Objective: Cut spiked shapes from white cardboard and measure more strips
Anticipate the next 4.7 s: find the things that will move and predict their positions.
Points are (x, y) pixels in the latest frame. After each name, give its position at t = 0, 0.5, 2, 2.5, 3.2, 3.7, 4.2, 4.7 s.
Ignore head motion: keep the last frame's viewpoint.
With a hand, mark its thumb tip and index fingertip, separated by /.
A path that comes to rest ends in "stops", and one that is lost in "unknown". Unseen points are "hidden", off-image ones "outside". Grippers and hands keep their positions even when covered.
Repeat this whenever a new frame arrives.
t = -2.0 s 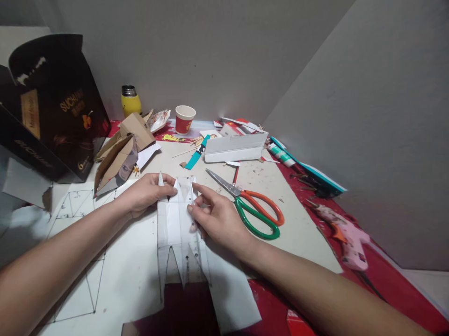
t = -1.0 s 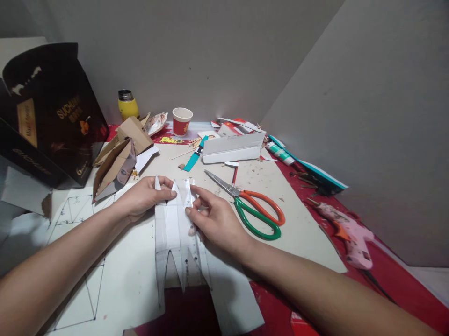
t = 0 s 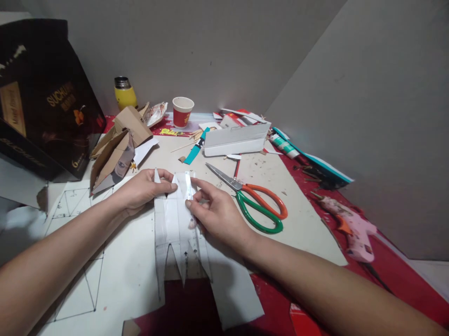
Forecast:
spiked white cardboard cutout: (176, 224) (176, 222) (172, 221) (172, 220) (175, 223) (177, 225) (174, 225) (175, 214)
clear plastic ruler: (189, 226) (191, 225) (191, 230) (190, 228) (191, 230) (192, 232) (190, 232) (211, 218)
left hand: (182, 188)/(175, 182) (184, 190)/(175, 181) (182, 187)/(174, 182) (180, 190)/(177, 180) (179, 203)/(186, 188) (175, 196)/(169, 148) (172, 199)/(177, 154) (172, 192)/(167, 160)
right hand: (187, 202)/(187, 180) (189, 202)/(188, 178) (187, 200)/(184, 178) (188, 201)/(186, 177) (188, 203)/(185, 180) (188, 202)/(184, 181) (187, 203)/(183, 181) (205, 182)/(203, 164)

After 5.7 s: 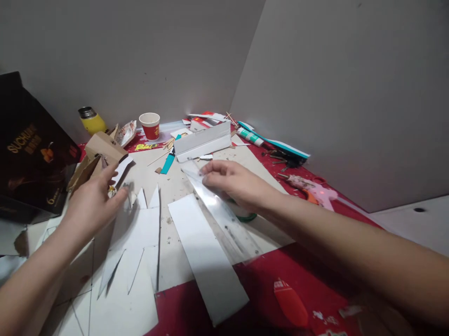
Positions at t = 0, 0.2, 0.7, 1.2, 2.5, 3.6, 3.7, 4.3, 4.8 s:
clear plastic ruler: (218, 209) (215, 245) (208, 256) (197, 242) (199, 255) (186, 226) (186, 227) (172, 236) (132, 243)
flat white cardboard strip: (205, 252) (205, 252) (211, 249) (206, 243) (204, 251) (200, 244) (201, 240) (202, 237) (189, 238)
scissors with orange and green handles: (242, 213) (242, 213) (242, 213) (224, 190) (259, 184) stops
right hand: (204, 184)/(201, 179) (204, 213)/(208, 207) (205, 217)/(203, 215) (239, 200)/(232, 191) (224, 282)/(201, 216) (198, 224)/(188, 193) (198, 218)/(193, 196) (206, 194)/(205, 189) (197, 181)/(197, 176)

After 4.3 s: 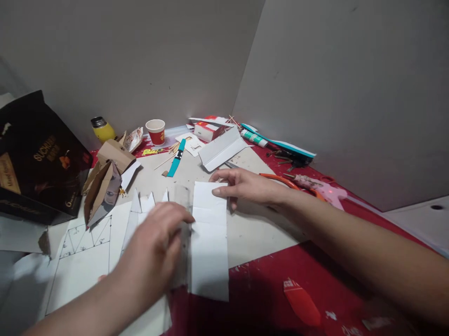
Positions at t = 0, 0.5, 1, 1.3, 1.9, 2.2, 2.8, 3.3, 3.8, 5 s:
spiked white cardboard cutout: (142, 217) (142, 217) (142, 217) (142, 217) (126, 235) (133, 213) (134, 214) (163, 221) (163, 226) (167, 231)
clear plastic ruler: (182, 233) (148, 240) (111, 247) (89, 252) stops
flat white cardboard strip: (210, 235) (197, 235) (160, 220) (183, 188) (163, 230) (211, 197) (215, 246) stops
right hand: (212, 195)/(211, 191) (203, 182)/(203, 178) (172, 179)/(170, 176) (189, 154)/(194, 158) (172, 196)/(170, 189) (202, 161)/(197, 156) (170, 193)/(177, 203) (177, 209)/(177, 214) (167, 211)/(159, 188) (171, 198)/(162, 179)

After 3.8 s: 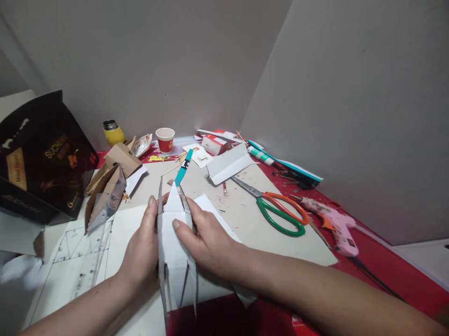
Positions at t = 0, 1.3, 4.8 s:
spiked white cardboard cutout: (176, 241) (186, 249) (140, 214)
left hand: (158, 202)/(174, 198) (162, 201)/(169, 194) (97, 174)/(105, 162)
right hand: (175, 223)/(168, 197) (182, 210)/(173, 189) (161, 269)/(149, 254)

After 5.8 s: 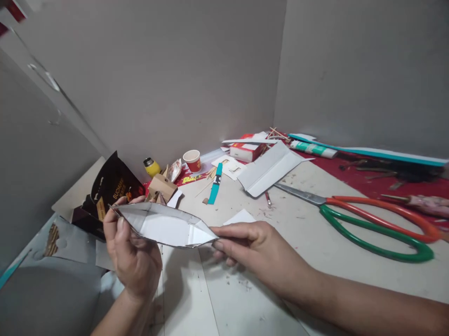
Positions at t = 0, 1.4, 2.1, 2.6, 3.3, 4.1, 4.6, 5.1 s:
spiked white cardboard cutout: (166, 227) (181, 207) (214, 207) (236, 214) (251, 232) (255, 233) (265, 278) (269, 292)
left hand: (120, 218)/(122, 200) (129, 208)/(128, 198) (184, 217)/(184, 209) (207, 237)/(210, 237) (231, 270)/(239, 267) (233, 274)/(242, 273) unknown
right hand: (215, 245)/(199, 234) (241, 208)/(218, 204) (258, 199)/(241, 201) (270, 195)/(254, 197) (277, 203)/(264, 203) (281, 207)/(268, 207) (271, 220)/(256, 222) (262, 230)/(246, 233)

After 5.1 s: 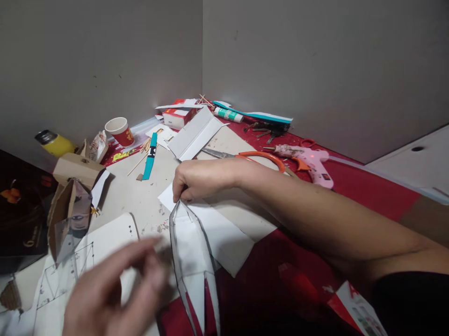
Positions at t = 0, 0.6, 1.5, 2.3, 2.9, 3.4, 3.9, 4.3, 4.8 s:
spiked white cardboard cutout: (193, 252) (177, 270) (164, 274) (165, 273) (166, 274) (165, 273) (158, 271) stops
left hand: (155, 248)/(153, 219) (161, 225)/(154, 205) (146, 227)/(144, 213) (150, 226)/(151, 216) (148, 225)/(148, 213) (147, 222)/(149, 216) (136, 216)/(137, 210) (138, 218)/(141, 213) (135, 217)/(137, 212)
right hand: (187, 198)/(175, 205) (166, 215)/(150, 219) (156, 225)/(151, 213) (156, 224)/(155, 231) (155, 225)/(160, 232) (155, 224)/(160, 233) (159, 229)/(174, 239) (158, 237)/(173, 242) (152, 233)/(168, 239)

